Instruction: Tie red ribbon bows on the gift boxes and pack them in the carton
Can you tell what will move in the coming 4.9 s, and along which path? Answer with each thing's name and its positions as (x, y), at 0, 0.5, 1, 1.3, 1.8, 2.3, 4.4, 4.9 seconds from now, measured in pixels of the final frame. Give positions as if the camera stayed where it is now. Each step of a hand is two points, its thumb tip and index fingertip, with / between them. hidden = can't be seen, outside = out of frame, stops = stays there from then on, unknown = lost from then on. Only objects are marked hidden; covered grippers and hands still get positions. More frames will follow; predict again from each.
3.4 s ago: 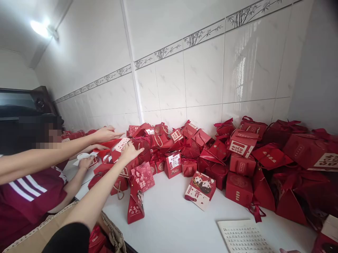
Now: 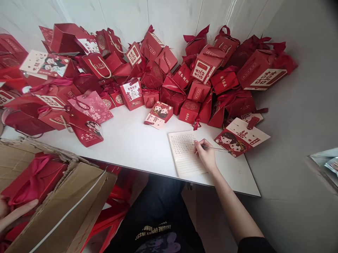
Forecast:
black and clear pen: (211, 148) (210, 146) (211, 147) (213, 147) (214, 146) (187, 147) hidden (202, 143)
right hand: (195, 141)/(199, 148) (193, 144)/(197, 152) (193, 144)/(198, 152) (193, 144)/(199, 152) (199, 140)/(201, 148) (207, 125)/(204, 122) unknown

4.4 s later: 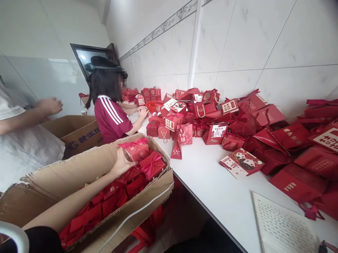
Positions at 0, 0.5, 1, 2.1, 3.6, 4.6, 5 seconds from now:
red gift box with ribbon bow: outside outside outside outside outside (253, 196) (238, 207)
black and clear pen: hidden outside outside outside (292, 234) stops

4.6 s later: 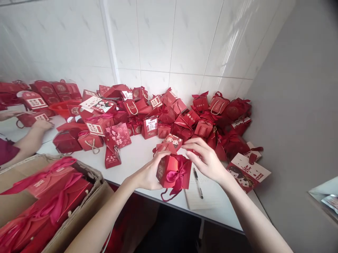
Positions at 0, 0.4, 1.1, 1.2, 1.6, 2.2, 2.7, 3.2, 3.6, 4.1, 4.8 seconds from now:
red gift box with ribbon bow: (174, 172) (170, 186) (171, 186) (171, 186) (171, 184) (170, 183) (169, 183) (167, 180) (167, 184) stops
left hand: (168, 187)/(170, 154) (165, 203)/(160, 170) (163, 188)/(165, 180) (161, 183)/(163, 182) (168, 200)/(174, 196) (133, 150)/(131, 153) (154, 131)/(154, 135) (131, 140)/(129, 150) (155, 176)/(152, 178) (157, 174)/(153, 182) (157, 174)/(152, 183)
right hand: (187, 155)/(181, 151) (176, 169)/(178, 174) (181, 172)/(179, 167) (181, 172)/(177, 166) (180, 181)/(188, 192) (222, 156)/(219, 163) (202, 134)/(189, 134) (224, 154)/(213, 161) (183, 175)/(187, 186) (180, 178)/(183, 187) (169, 174)/(165, 176)

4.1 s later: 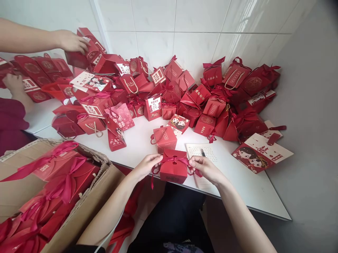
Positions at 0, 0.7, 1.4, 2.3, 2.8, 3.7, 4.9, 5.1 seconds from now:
left hand: (163, 156)/(159, 164) (163, 156)/(158, 165) (167, 156)/(167, 160) (172, 148)/(174, 149) (172, 159)/(172, 161) (168, 153)/(172, 160) (160, 158)/(161, 165) (163, 163)/(165, 165)
right hand: (188, 160)/(191, 168) (177, 157)/(173, 159) (173, 155)/(172, 153) (173, 158)/(173, 155) (174, 155)/(180, 157) (176, 160)/(175, 163) (188, 159)/(183, 163) (185, 163)/(182, 161)

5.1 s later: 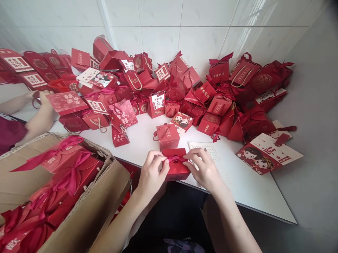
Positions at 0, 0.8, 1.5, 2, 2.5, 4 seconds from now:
red gift box with ribbon bow: (176, 164) (174, 163) (176, 162) (175, 163) (176, 165) (182, 167)
left hand: (166, 160)/(167, 162) (168, 166)/(168, 170) (168, 158)/(167, 166) (166, 158)/(164, 167) (165, 158)/(162, 166) (170, 165)/(181, 164)
right hand: (188, 160)/(185, 159) (180, 161)/(184, 166) (184, 156)/(187, 154) (183, 157)/(186, 155) (190, 161)/(195, 161) (193, 151)/(197, 155)

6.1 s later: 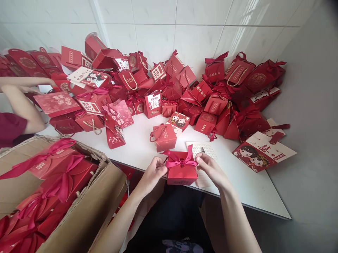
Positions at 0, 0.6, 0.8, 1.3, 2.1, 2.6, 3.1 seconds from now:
red gift box with ribbon bow: (182, 168) (163, 170) (166, 169) (168, 165) (173, 166) (173, 167) (176, 168)
left hand: (168, 165)/(163, 167) (158, 168)/(157, 156) (160, 166)/(163, 156) (159, 162)/(158, 154) (160, 157)/(161, 154) (171, 159)/(167, 162) (171, 152)/(167, 156)
right hand: (195, 157)/(196, 163) (191, 183)/(188, 192) (187, 172)/(188, 158) (186, 171)/(182, 170) (179, 182)/(190, 148) (176, 180)/(182, 148) (177, 181)/(183, 151)

